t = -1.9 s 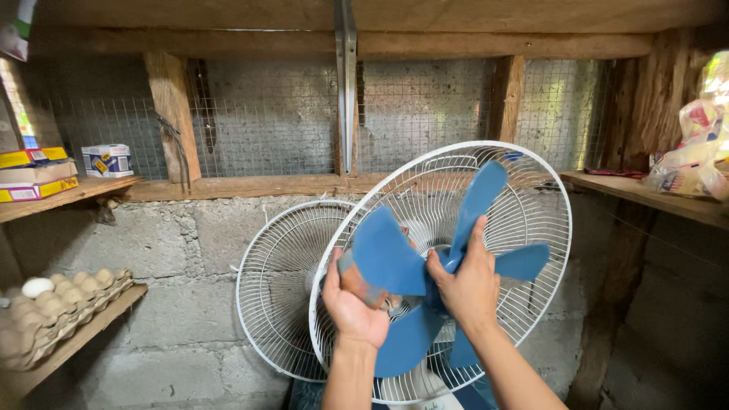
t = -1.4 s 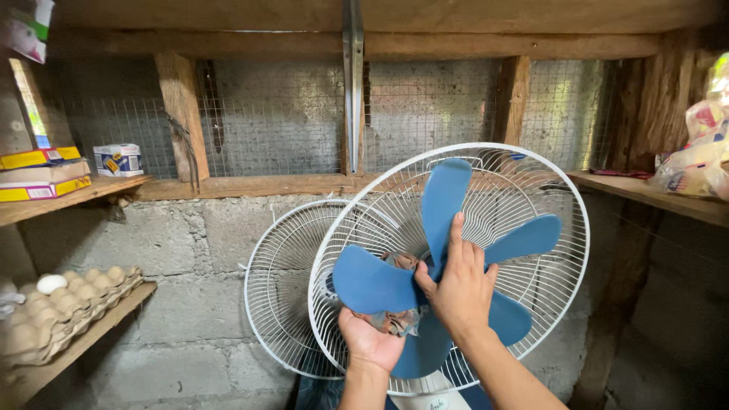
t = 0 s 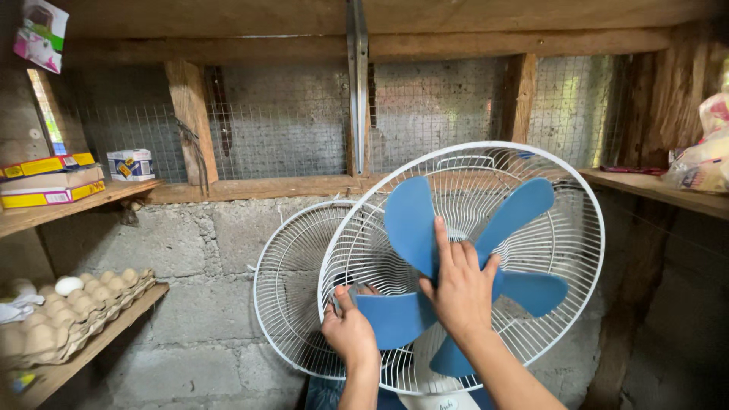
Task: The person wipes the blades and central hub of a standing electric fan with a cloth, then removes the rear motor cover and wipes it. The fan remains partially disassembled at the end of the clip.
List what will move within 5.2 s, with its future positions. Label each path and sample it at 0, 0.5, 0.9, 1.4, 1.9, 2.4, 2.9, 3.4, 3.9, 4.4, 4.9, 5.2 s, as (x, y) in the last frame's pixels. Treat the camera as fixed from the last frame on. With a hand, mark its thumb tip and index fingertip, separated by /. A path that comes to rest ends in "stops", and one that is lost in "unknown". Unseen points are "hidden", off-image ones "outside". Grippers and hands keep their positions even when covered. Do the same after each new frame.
orange and grey plaid cloth: (351, 296) (337, 311) (415, 338) (329, 262) (352, 257) (383, 248) (357, 233) (357, 256) (366, 284) (342, 270) (339, 246) (398, 251)
left hand: (338, 285)/(349, 291) (340, 295)/(357, 301) (391, 308)/(403, 322) (377, 275)/(326, 254) (400, 270)/(380, 238) (401, 271)/(409, 234) (382, 243)/(362, 207) (370, 259)/(347, 235) (383, 286)/(361, 266) (361, 273)/(342, 250) (354, 252)/(349, 224) (405, 292)/(416, 254)
right hand: (422, 283)/(444, 219) (429, 268)/(463, 212) (435, 256)/(484, 206) (430, 255)/(502, 213) (425, 259)/(496, 213) (427, 262)/(493, 210) (430, 263)/(494, 208) (437, 263)/(497, 209) (438, 256)/(503, 217) (431, 260)/(495, 215) (426, 268)/(484, 211) (428, 269)/(474, 214)

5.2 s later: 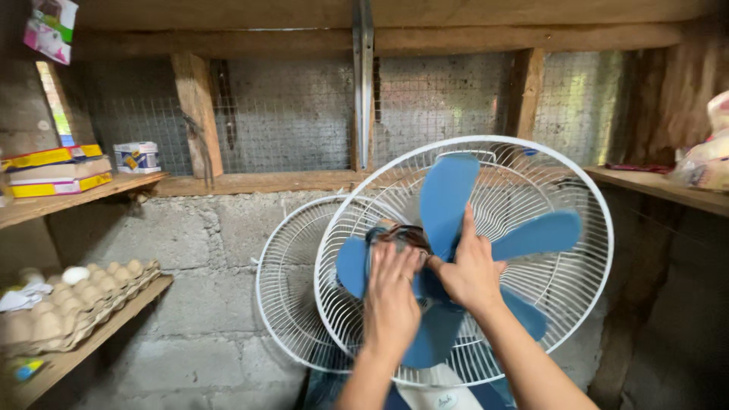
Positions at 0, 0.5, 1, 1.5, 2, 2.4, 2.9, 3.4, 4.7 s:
orange and grey plaid cloth: (399, 241) (339, 244) (395, 271) (383, 243) (414, 239) (432, 245) (410, 264) (422, 287) (391, 219)
left hand: (406, 282)/(417, 245) (360, 258)/(351, 228) (405, 304)/(409, 267) (398, 259)/(392, 233) (435, 264)/(428, 237) (446, 273)/(443, 241) (427, 278)/(411, 248) (435, 307)/(429, 278) (414, 250)/(410, 214)
right hand: (428, 260)/(476, 206) (427, 251)/(484, 216) (430, 247)/(488, 213) (476, 250)/(498, 254) (462, 257)/(477, 265) (460, 257)/(473, 263) (456, 258)/(471, 265) (455, 262)/(477, 224) (416, 286)/(455, 237)

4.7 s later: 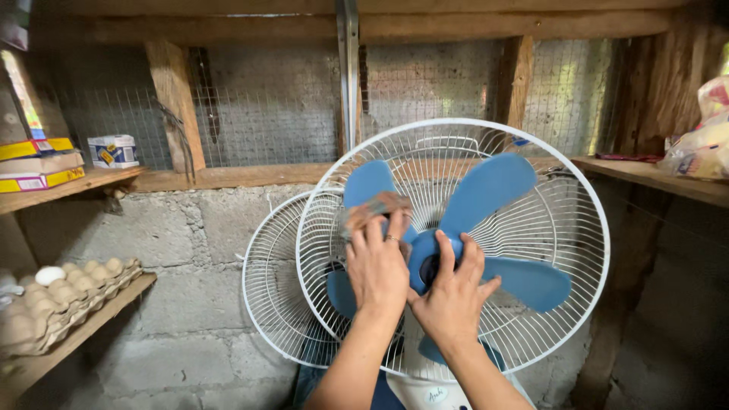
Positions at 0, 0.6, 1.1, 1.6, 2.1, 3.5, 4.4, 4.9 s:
orange and grey plaid cloth: (378, 216) (383, 250) (381, 258) (378, 260) (326, 244) (389, 172) (390, 227) (393, 255)
left hand: (402, 248)/(398, 210) (409, 284)/(405, 241) (410, 276)/(398, 251) (405, 290)/(400, 258) (372, 260)/(352, 222) (411, 196)/(401, 157) (373, 215)/(367, 215) (399, 251)/(362, 229)
right hand: (405, 285)/(444, 234) (412, 284)/(439, 239) (421, 282)/(440, 239) (406, 294)/(438, 240) (407, 293)/(447, 238) (407, 288)/(458, 239) (410, 291)/(460, 239) (421, 285)/(468, 240)

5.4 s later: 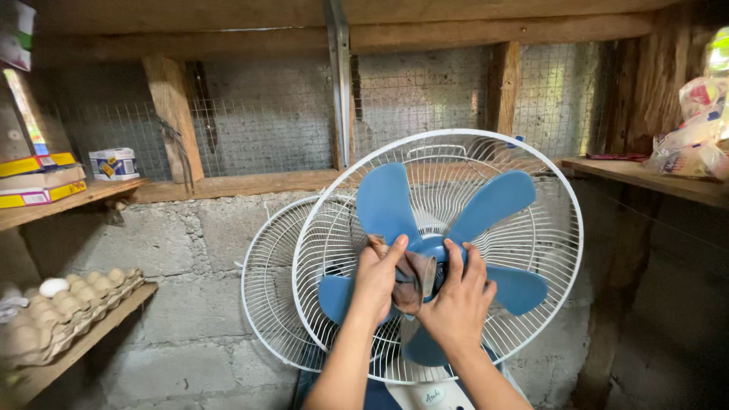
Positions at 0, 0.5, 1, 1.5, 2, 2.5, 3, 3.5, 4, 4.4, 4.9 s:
orange and grey plaid cloth: (408, 277) (393, 303) (414, 231) (393, 285) (420, 279) (417, 299) (527, 199) (471, 159) (404, 219) (429, 177) (421, 204)
left hand: (404, 241)/(407, 241) (392, 266)/(387, 256) (429, 263)/(417, 239) (359, 237)/(385, 225) (400, 270)/(428, 267) (394, 256)/(398, 250) (457, 254)/(438, 211) (440, 265)/(412, 238) (417, 267)/(406, 248) (437, 274)/(408, 255) (425, 264)/(425, 253)
right hand: (401, 292)/(454, 244) (401, 289)/(451, 243) (425, 287)/(444, 247) (452, 255)/(450, 255) (452, 252)/(446, 230) (455, 266)/(437, 259) (521, 202)/(537, 191) (474, 185)/(477, 148) (425, 240)/(415, 194) (428, 192)/(438, 169) (415, 224)/(430, 202)

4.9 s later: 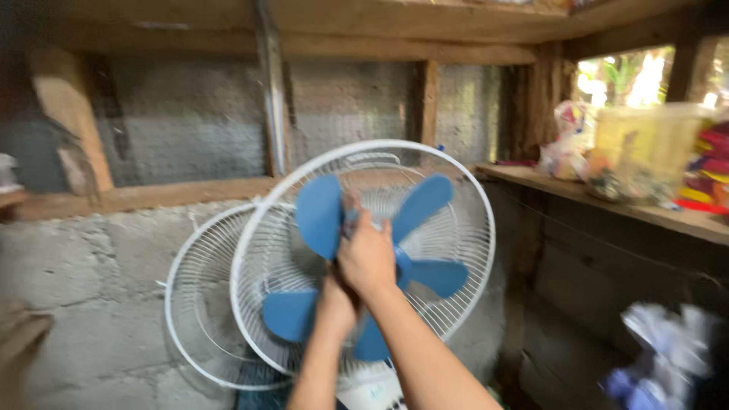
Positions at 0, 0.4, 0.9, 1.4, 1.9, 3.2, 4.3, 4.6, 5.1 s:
orange and grey plaid cloth: (351, 216) (424, 203) (387, 245) (382, 261) (371, 272) (392, 291) (387, 285) (399, 288) (385, 284)
electric fan with blue blades: (374, 264) (382, 275) (379, 270) (372, 277) (372, 283) (378, 284) stops
left hand: (358, 272)/(357, 262) (375, 275)/(340, 259) (359, 267)/(345, 266) (341, 267)/(344, 286) (344, 274)/(346, 290) (351, 274)/(356, 291) stops
right hand: (346, 235)/(359, 214) (419, 209)/(427, 195) (383, 280)/(377, 243) (372, 289)/(380, 259) (373, 291)/(369, 269) (382, 301)/(383, 277) (384, 297)/(392, 271) (400, 293)/(409, 275) (392, 297)/(392, 273)

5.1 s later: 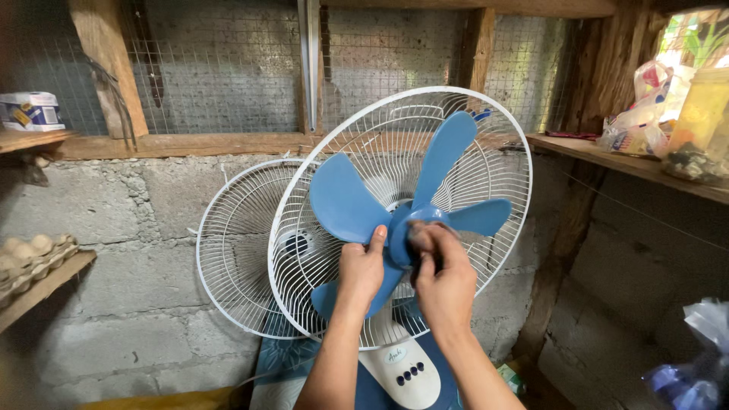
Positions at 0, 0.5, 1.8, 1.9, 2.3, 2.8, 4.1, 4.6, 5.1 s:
orange and grey plaid cloth: (423, 239) (420, 239) (419, 243) (412, 242) (423, 250) (430, 241) (278, 197) (383, 61) (374, 81)
left hand: (383, 226)/(385, 239) (382, 227)/(384, 239) (380, 228)/(381, 241) (379, 228)/(381, 238) (381, 230)/(384, 242) (380, 233)/(382, 249) (277, 217)/(276, 190) (270, 216)/(267, 193) (271, 219)/(273, 194)
right hand: (428, 252)/(431, 227) (424, 259)/(419, 232) (421, 248)/(428, 228) (418, 253)/(419, 227) (419, 254)/(429, 231) (430, 242)/(438, 222) (293, 226)/(289, 188) (406, 92)/(375, 57) (395, 100)/(364, 71)

